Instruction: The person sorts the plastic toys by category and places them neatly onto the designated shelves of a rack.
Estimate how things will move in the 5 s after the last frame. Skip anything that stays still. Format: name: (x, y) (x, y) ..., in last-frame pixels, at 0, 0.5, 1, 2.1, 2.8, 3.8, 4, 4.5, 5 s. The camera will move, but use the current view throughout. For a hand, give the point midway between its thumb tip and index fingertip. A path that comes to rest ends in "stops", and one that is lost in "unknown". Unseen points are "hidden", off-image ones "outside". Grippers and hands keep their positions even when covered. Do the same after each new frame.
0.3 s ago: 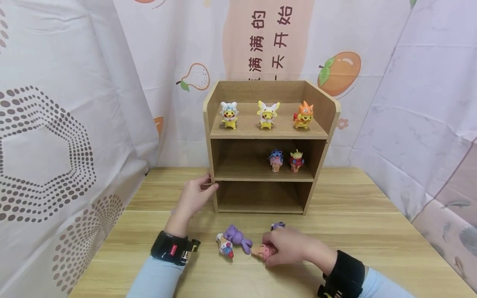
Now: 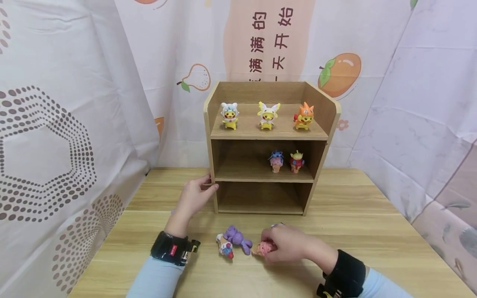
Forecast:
pink ice cream cone figure: (264, 248) (264, 240) (265, 235) (269, 210) (273, 192) (275, 173) (274, 168) (267, 163) (260, 160)
right hand: (271, 256) (269, 248) (267, 240) (270, 215) (275, 196) (277, 176) (277, 172) (270, 165) (264, 162)

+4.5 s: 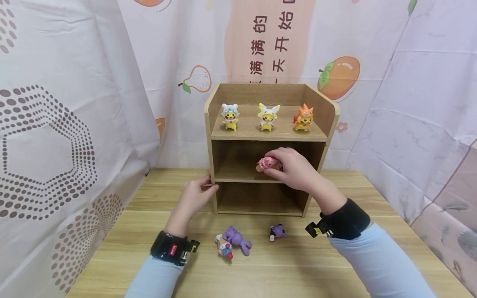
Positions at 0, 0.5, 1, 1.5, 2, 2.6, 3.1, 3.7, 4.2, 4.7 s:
pink ice cream cone figure: (267, 164) (260, 161) (257, 161) stops
right hand: (270, 166) (264, 163) (260, 162) (259, 163) (259, 161) (259, 162) (259, 163) (259, 159) (259, 159) (265, 165)

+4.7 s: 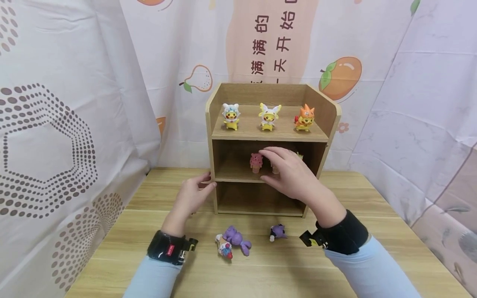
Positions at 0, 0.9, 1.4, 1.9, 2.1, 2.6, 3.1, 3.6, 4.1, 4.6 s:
left hand: (216, 178) (213, 173) (223, 184) (231, 197) (234, 206) (234, 235) (235, 247) (235, 253) (232, 259) (233, 258)
right hand: (266, 165) (323, 162) (341, 161) (331, 160) (325, 161) (321, 165) stops

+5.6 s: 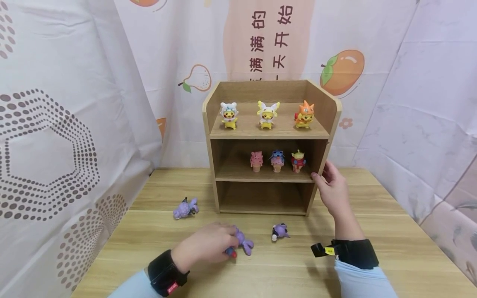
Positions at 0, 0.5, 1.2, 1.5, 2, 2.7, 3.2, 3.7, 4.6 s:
blue and white ice cream figure with red cherry: (231, 252) (229, 248) (227, 235) (231, 220) (231, 196) (233, 172) (236, 166) (237, 164) (237, 161)
left hand: (235, 257) (233, 255) (234, 241) (236, 225) (236, 199) (240, 174) (242, 166) (242, 161) (241, 157)

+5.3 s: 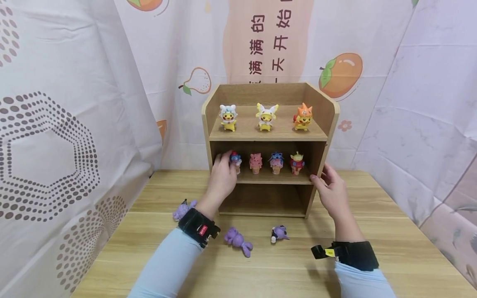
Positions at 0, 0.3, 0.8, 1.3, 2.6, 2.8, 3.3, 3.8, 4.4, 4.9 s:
left hand: (236, 157) (236, 156) (236, 158) (237, 162) (245, 191) (243, 193) (242, 206) (252, 217) (265, 220) (276, 223)

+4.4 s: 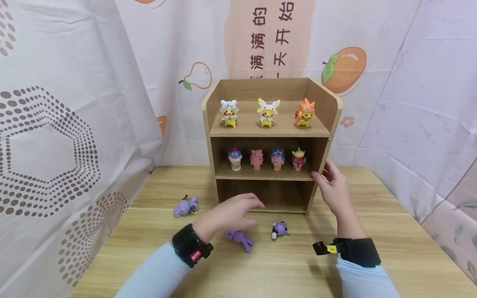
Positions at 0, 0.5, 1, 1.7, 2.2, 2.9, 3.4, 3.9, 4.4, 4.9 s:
small purple and black figure: (279, 229) (279, 229) (279, 229) (282, 230) (283, 231) (282, 231) (281, 226) (279, 221) (276, 218) (271, 207)
left hand: (266, 217) (277, 220) (286, 224) (291, 228) (292, 233) (288, 234) (289, 229) (285, 229) (282, 224) (276, 211)

